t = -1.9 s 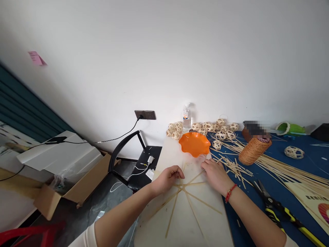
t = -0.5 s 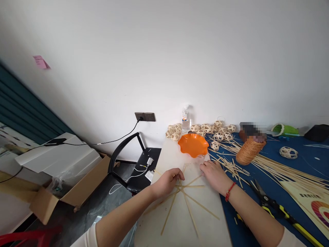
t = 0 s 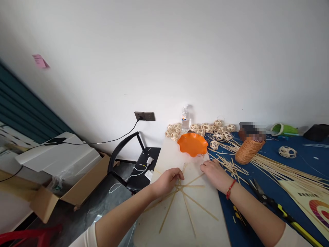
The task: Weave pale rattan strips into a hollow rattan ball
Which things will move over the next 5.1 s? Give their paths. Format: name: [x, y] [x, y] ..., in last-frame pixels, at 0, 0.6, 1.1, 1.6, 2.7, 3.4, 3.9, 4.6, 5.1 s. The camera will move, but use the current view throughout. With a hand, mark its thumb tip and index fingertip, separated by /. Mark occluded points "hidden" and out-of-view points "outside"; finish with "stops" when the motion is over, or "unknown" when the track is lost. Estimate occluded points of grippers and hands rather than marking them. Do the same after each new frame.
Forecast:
woven rattan strip frame: [180, 188] [181, 188] [180, 188] [180, 182] [180, 183] [179, 182] [181, 183] [179, 180] [179, 179]
left hand: [176, 178]/[183, 180] [176, 179]/[183, 180] [175, 180]/[183, 181] [175, 176]/[183, 175] [175, 179]/[189, 174] [176, 176]/[188, 173] [188, 184]/[188, 174] [184, 175]/[187, 173] [184, 172]/[186, 171]
right hand: [205, 169]/[203, 174] [205, 169]/[201, 172] [208, 170]/[202, 173] [196, 159]/[194, 161] [206, 189]/[206, 192] [216, 202]/[207, 204] [201, 181]/[203, 187] [183, 195]/[180, 196] [170, 229]/[172, 228]

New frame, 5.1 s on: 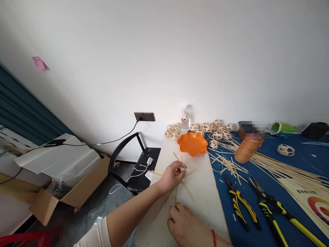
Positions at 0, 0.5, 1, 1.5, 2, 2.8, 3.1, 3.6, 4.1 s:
woven rattan strip frame: [180, 178] [180, 178] [181, 174] stops
left hand: [185, 171]/[187, 170] [185, 171]/[187, 171] [186, 178]/[185, 176] [187, 172]/[186, 175] [191, 187]/[188, 171] [191, 182]/[177, 151] [191, 183]/[187, 158] [191, 180]/[190, 162] [189, 181]/[188, 161]
right hand: [172, 228]/[173, 227] [175, 221]/[169, 223] [184, 181]/[181, 178] [189, 169]/[186, 171] [190, 169]/[186, 170] [190, 167]/[188, 168] [190, 167]/[187, 166] [189, 167]/[188, 163] [217, 169]/[215, 171]

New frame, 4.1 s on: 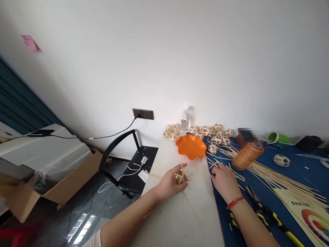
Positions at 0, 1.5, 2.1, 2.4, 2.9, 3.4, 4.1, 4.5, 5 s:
small rattan ring: [215, 170] [183, 179] [184, 179] [185, 179] [183, 180] [181, 181] stops
left hand: [186, 186]/[187, 165] [185, 188]/[181, 159] [187, 191]/[181, 158] [188, 193]/[182, 159] [173, 171]/[177, 154] [169, 166]/[176, 155] [173, 178]/[174, 176] [172, 182]/[176, 181] [169, 183]/[175, 180]
right hand: [214, 175]/[213, 177] [181, 185]/[187, 164] [181, 185]/[182, 168] [181, 184]/[181, 168] [179, 186]/[182, 167] [178, 188]/[179, 169] stops

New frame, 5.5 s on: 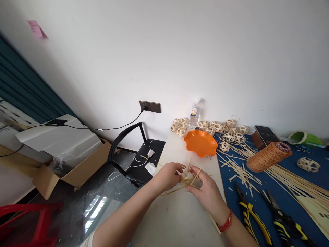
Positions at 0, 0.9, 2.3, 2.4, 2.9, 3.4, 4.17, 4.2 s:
woven rattan strip frame: [188, 180] [189, 180] [190, 178] [191, 177] [197, 170] [194, 173] stops
small rattan ring: [191, 180] [190, 179] [191, 176] [192, 175] [198, 169] [196, 172] stops
left hand: [178, 180]/[185, 172] [181, 179]/[188, 173] [180, 170]/[185, 165] [178, 162]/[181, 158] [188, 174]/[182, 166] [195, 180]/[187, 166] stops
right hand: [188, 186]/[189, 167] [195, 189]/[190, 167] [196, 185]/[194, 165] [196, 183]/[196, 163] [204, 176]/[200, 164] [200, 176]/[203, 172] [203, 174]/[200, 174] [203, 174]/[200, 174]

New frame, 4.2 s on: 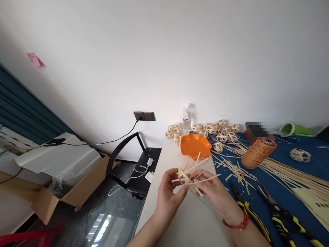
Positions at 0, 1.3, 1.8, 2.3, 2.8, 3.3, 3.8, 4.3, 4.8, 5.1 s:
woven rattan strip frame: [186, 178] [174, 170] [181, 170] [190, 173] [190, 173] [189, 173] [192, 176] [195, 177] [193, 182] [192, 182]
small rattan ring: [187, 176] [174, 169] [181, 168] [190, 171] [190, 171] [189, 171] [192, 174] [195, 175] [192, 178] [191, 178]
left hand: [187, 184]/[180, 172] [170, 169]/[170, 170] [177, 168]/[179, 169] [186, 173]/[187, 173] [185, 173]/[187, 172] [184, 172]/[185, 171] [190, 178]/[188, 172] [194, 185]/[191, 172] [193, 195]/[188, 183] [192, 187]/[188, 185]
right hand: [194, 177]/[193, 178] [208, 168]/[201, 169] [200, 179]/[201, 172] [198, 178]/[197, 171] [198, 178]/[198, 171] [202, 182]/[197, 171] [203, 182]/[196, 173] [205, 184]/[199, 181] [199, 185]/[196, 190] [198, 185]/[196, 191]

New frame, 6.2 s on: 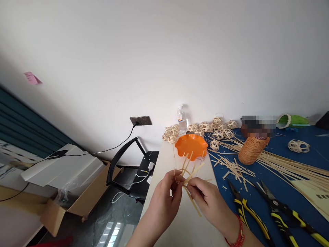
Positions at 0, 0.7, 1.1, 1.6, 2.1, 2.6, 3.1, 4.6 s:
left hand: [180, 185]/[181, 176] [183, 184]/[183, 185] [184, 185]/[184, 186] [187, 187]/[186, 186] [190, 185]/[187, 189] [189, 187]/[188, 188] [190, 186]/[187, 186] [186, 190]/[176, 172]
right hand: [190, 187]/[189, 194] [191, 186]/[187, 187] [194, 184]/[188, 189] [191, 184]/[191, 193] [193, 184]/[190, 191] [194, 186]/[192, 193] [193, 186]/[187, 190] [193, 182]/[197, 191]

